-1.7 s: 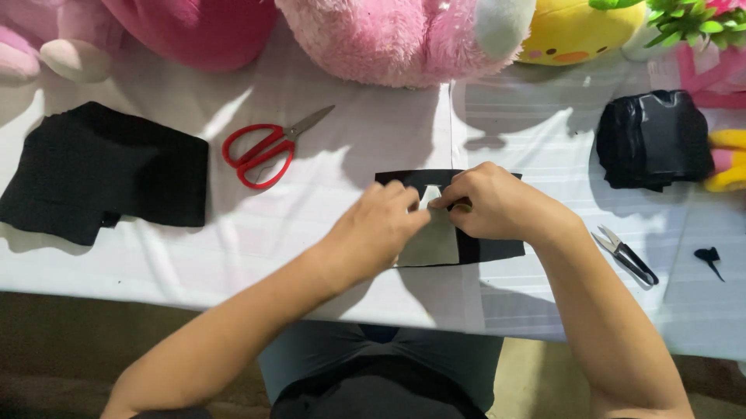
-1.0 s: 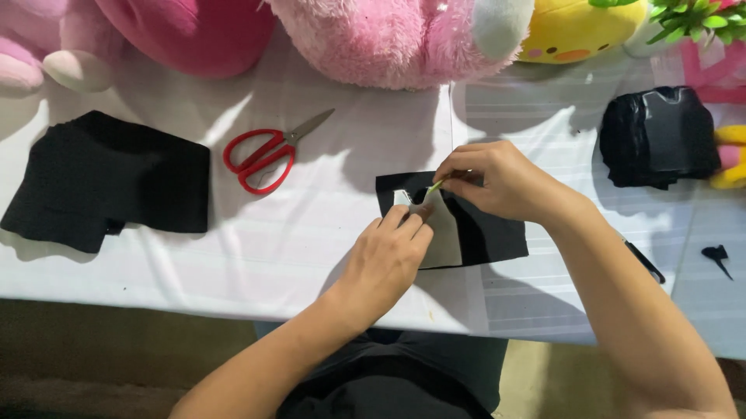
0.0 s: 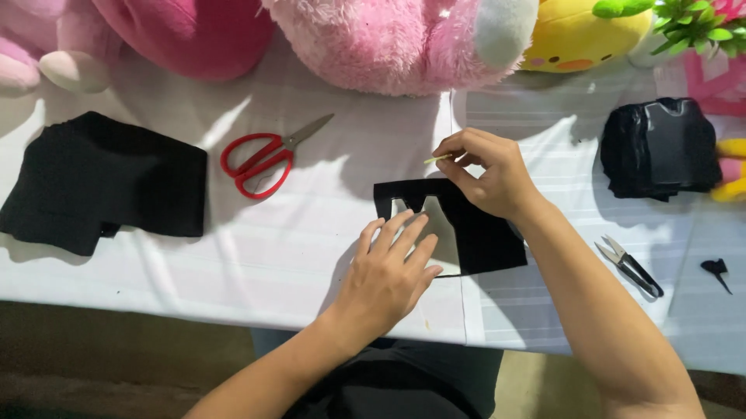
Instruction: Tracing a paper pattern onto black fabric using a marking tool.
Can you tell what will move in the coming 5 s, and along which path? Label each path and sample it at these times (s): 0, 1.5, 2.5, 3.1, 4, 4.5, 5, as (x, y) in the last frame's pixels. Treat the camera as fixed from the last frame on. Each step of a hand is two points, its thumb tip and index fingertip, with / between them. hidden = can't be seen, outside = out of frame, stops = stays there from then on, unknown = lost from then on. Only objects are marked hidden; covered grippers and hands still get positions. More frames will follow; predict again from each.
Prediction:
yellow-green tailor's chalk: (439, 158) (447, 202) (450, 168) (451, 174) (450, 173) (440, 180) (420, 206)
left hand: (439, 266)/(433, 240) (427, 255)/(432, 250) (423, 254)/(438, 242) (421, 255)/(440, 239) (426, 248)/(441, 233) stops
right hand: (437, 162)/(436, 155) (448, 195)/(444, 203) (451, 167)/(448, 168) (452, 172)/(448, 170) (454, 172)/(449, 170) (451, 179)/(442, 170) (432, 197)/(415, 198)

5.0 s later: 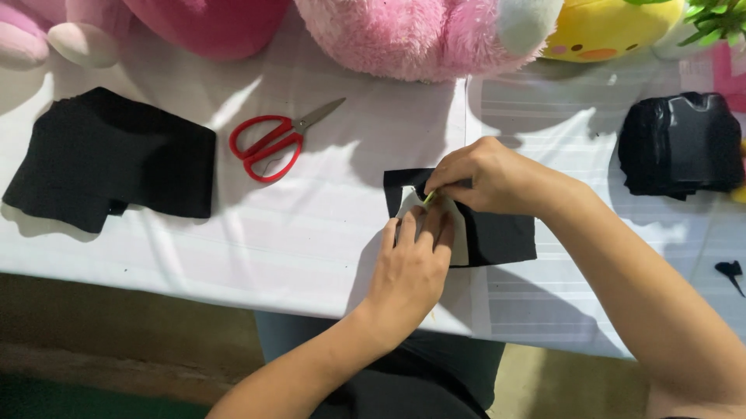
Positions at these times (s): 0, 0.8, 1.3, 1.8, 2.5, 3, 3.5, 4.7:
yellow-green tailor's chalk: (429, 198) (435, 191) (430, 199) (450, 157) (454, 189) (456, 190) (526, 180) (522, 168)
left hand: (434, 245)/(450, 224) (434, 244)/(447, 219) (434, 244)/(447, 220) (439, 243)/(449, 222) (430, 250)/(437, 253) (412, 229)/(416, 208) (397, 243)/(402, 215) (395, 159)/(400, 152)
right hand: (441, 189)/(424, 190) (452, 167)/(460, 189) (449, 178)/(460, 201) (463, 162)/(455, 157) (462, 192)/(460, 186) (462, 192)/(459, 185) (539, 189)/(530, 161) (538, 175)/(530, 167)

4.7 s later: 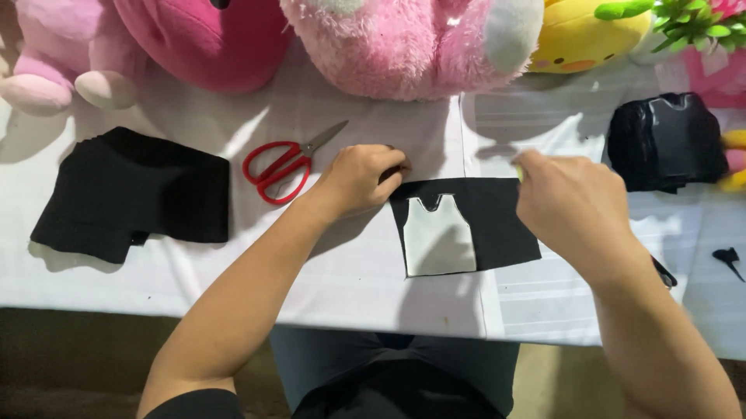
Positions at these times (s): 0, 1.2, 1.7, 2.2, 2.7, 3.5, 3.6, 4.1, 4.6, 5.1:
yellow-green tailor's chalk: (520, 173) (476, 149) (476, 149) (476, 150) stops
right hand: (536, 179)/(527, 172) (469, 178)/(464, 157) stops

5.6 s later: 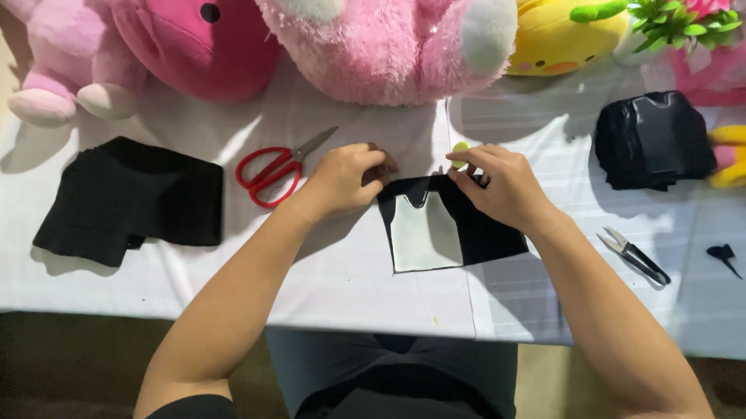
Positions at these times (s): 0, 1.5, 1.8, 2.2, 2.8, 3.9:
yellow-green tailor's chalk: (460, 155) (487, 157) (518, 163) (520, 222) (527, 187) (499, 168)
left hand: (384, 181)/(387, 172) (393, 325)/(400, 314) (356, 315)/(366, 309) (367, 308)/(374, 301) (404, 197)/(411, 193) (390, 188)/(394, 185)
right hand: (454, 173)/(448, 160) (488, 175)/(477, 162) (495, 186)/(508, 164) (516, 251)/(506, 222) (516, 219)/(517, 186) (483, 184)/(502, 168)

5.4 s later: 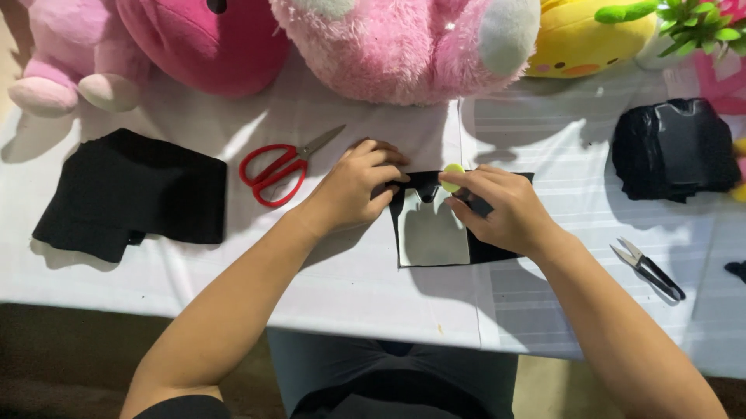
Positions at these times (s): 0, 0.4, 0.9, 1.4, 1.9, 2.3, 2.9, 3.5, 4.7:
yellow-green tailor's chalk: (452, 178) (456, 171) (456, 172) (454, 167) (455, 170) (443, 180) (444, 182) (440, 187) (427, 210)
rectangular black fabric piece: (472, 235) (476, 234) (471, 236) (468, 241) (460, 220) stops
left hand: (396, 189)/(401, 185) (394, 189)/(397, 187) (395, 191)/(400, 186) (404, 180)/(404, 177) (391, 175)/(405, 157) (396, 192)/(398, 186) (397, 191)/(397, 186) (394, 187)/(396, 178) (391, 187)/(393, 187)
right hand: (452, 195)/(441, 177) (456, 192)/(446, 171) (455, 191)/(444, 169) (450, 189)/(441, 165) (455, 187)/(444, 171) (433, 229)/(433, 183) (437, 228)/(434, 185) (434, 245)/(429, 190) (428, 256)/(419, 217)

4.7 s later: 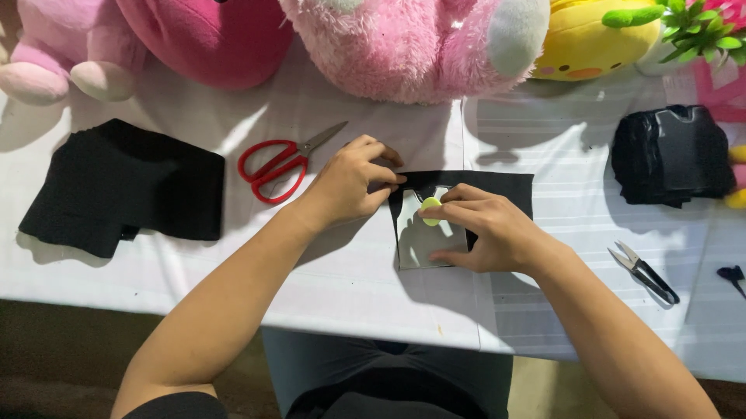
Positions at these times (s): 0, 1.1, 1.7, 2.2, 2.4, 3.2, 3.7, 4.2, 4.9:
yellow-green tailor's chalk: (430, 211) (430, 208) (442, 198) (449, 189) (448, 188) (449, 187) (448, 188) (426, 216) (425, 214)
left hand: (394, 186)/(395, 186) (395, 186)/(395, 184) (403, 204)/(401, 190) (395, 190)/(395, 186) (395, 190)/(395, 186) (403, 192)/(399, 185) (410, 210)/(404, 201) (405, 211)/(404, 202) (393, 192)/(400, 189)
right hand: (430, 257)/(423, 217) (430, 254)/(422, 214) (435, 238)/(431, 204) (442, 238)/(442, 190) (443, 239)/(440, 190) (445, 239)/(440, 191) (445, 240)/(439, 192) (429, 253)/(417, 220) (427, 253)/(416, 221)

